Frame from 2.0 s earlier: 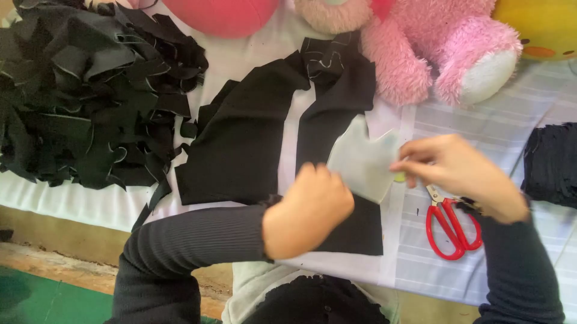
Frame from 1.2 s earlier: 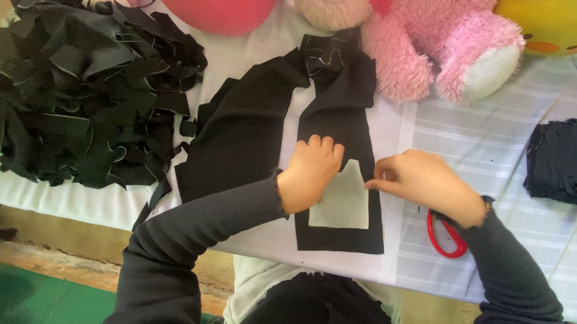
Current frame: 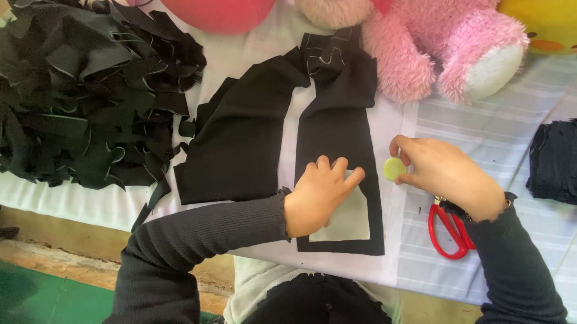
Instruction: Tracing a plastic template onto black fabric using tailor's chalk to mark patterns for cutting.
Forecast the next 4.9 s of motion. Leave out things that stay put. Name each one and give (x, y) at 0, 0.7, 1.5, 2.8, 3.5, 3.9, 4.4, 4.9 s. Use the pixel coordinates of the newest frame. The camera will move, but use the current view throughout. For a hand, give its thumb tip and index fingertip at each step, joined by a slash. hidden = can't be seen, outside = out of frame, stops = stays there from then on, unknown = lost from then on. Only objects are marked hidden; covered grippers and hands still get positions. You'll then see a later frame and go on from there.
round yellow-green tailor's chalk: (395, 169) (370, 164) (363, 171) (374, 193) (378, 201) (381, 221) stops
left hand: (319, 220)/(353, 173) (323, 205)/(340, 194) (325, 219)/(346, 206) (324, 223)/(351, 214) (321, 223)/(354, 211) (325, 226)/(362, 209) stops
right hand: (401, 180)/(399, 161) (369, 164)/(380, 171) (362, 168)/(379, 183) (373, 187)/(398, 201) (374, 194)/(389, 216) (377, 216)/(401, 236) (378, 218)/(399, 241) (376, 219)/(396, 240)

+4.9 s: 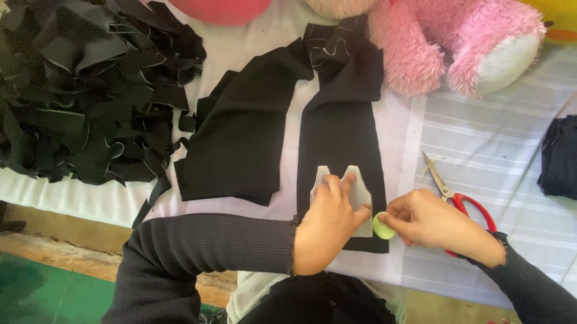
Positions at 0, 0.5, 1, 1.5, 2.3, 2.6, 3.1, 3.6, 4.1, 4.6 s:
round yellow-green tailor's chalk: (384, 225) (380, 165) (349, 161) (343, 161) (353, 161) (346, 168) (346, 165) (345, 162) (348, 164) hidden
left hand: (329, 226)/(364, 207) (326, 227)/(362, 209) (324, 226)/(352, 209) (325, 222)/(348, 210) (324, 224)/(357, 208) (312, 226)/(361, 205) (311, 227)/(354, 206) (312, 228)/(359, 205) (324, 228)/(352, 197) (321, 227)/(351, 199)
right hand: (380, 217)/(399, 239) (377, 166)/(382, 171) (352, 163)/(347, 161) (346, 164)/(340, 159) (356, 166)/(357, 164) (375, 160)/(350, 167) (359, 172)/(367, 193) (347, 163)/(353, 163) (347, 166)/(359, 164) (374, 159)/(362, 174)

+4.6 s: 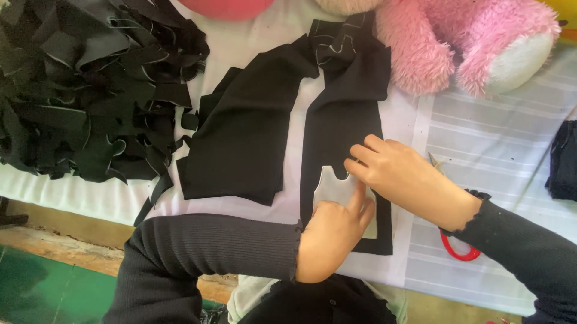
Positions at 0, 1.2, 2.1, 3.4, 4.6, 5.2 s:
round yellow-green tailor's chalk: hidden (348, 166) (342, 164) (341, 171) (326, 164) (320, 163)
left hand: (326, 227)/(356, 200) (330, 230)/(364, 196) (324, 223)/(340, 189) (315, 223)/(348, 192) stops
right hand: (381, 159)/(369, 174) (357, 173)/(356, 166) (345, 163)/(365, 177) (342, 172)/(364, 181) (356, 165)/(344, 165) (344, 164)/(337, 165)

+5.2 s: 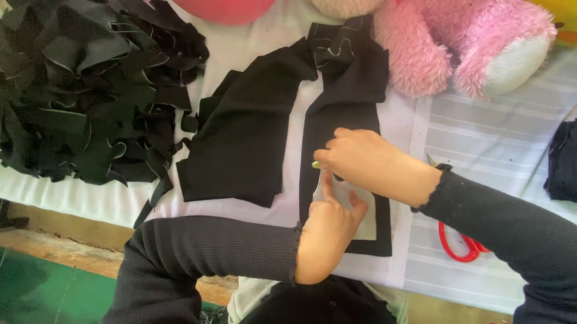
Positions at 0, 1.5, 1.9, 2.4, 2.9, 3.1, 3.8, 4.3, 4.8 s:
round yellow-green tailor's chalk: (319, 165) (353, 170) (328, 163) hidden hidden hidden hidden hidden (310, 206)
left hand: (314, 225)/(346, 196) (347, 223)/(353, 194) (371, 231)/(353, 195) (372, 230)/(348, 192) (348, 222)/(355, 233) (370, 228)/(351, 204) (372, 231)/(354, 240) (370, 229)/(351, 242) (380, 235)/(350, 211)
right hand: (343, 165)/(335, 167) (354, 169)/(378, 176) (366, 156)/(341, 160) (336, 163)/(338, 173) (328, 195)/(322, 198) (329, 182)/(324, 188) (321, 202)/(318, 207) (339, 209)/(327, 230) (320, 203)/(313, 210)

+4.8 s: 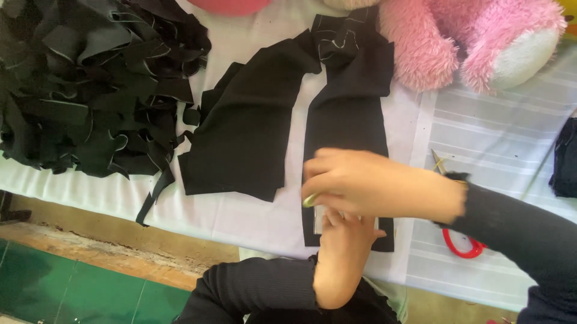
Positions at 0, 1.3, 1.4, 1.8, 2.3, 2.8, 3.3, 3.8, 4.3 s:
translucent white plastic template: (346, 200) (346, 200) (346, 200) (346, 200) (346, 200) (346, 200) (346, 200) (341, 197) (378, 155)
round yellow-green tailor's chalk: (310, 200) (360, 238) (355, 238) (352, 240) (348, 242) (382, 239) (419, 159) (416, 153) (416, 153)
left hand: (381, 230)/(351, 206) (323, 207)/(332, 236) (320, 207)/(331, 236) (326, 213)/(329, 232) (311, 221)/(333, 214) (308, 220)/(334, 213) (311, 219)/(334, 211) (331, 250)/(318, 246) (318, 228)/(340, 225)
right hand: (320, 197)/(314, 204) (366, 248)/(369, 243) (362, 248)/(362, 240) (334, 251)/(327, 251) (356, 248)/(351, 240) (387, 247)/(384, 237) (411, 169)/(426, 142) (374, 220)/(354, 216) (434, 173)/(417, 160)

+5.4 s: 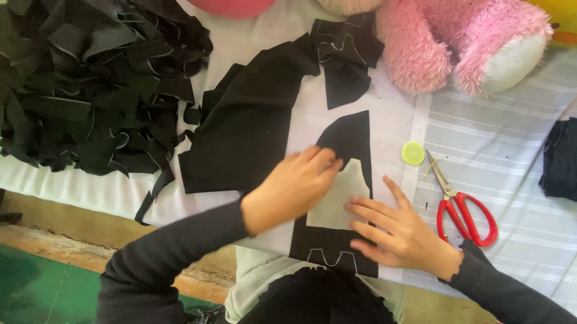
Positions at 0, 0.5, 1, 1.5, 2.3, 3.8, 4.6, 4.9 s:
round yellow-green tailor's chalk: (413, 153) (413, 153) (413, 153) (413, 153) (413, 153) (368, 167) (373, 187) (369, 168)
left hand: (322, 175)/(337, 163) (330, 197)/(331, 161) (325, 204)/(329, 166) (325, 203)/(337, 170) (333, 207)/(340, 204) (334, 210)/(338, 198) (334, 205)/(348, 190) (332, 203)/(347, 191)
right hand: (348, 242)/(355, 228) (348, 224)/(346, 185) (345, 231)/(344, 191) (345, 231)/(346, 193) (411, 165)/(422, 145) (368, 168)/(375, 182) (371, 186)/(396, 203) (369, 169)/(381, 185)

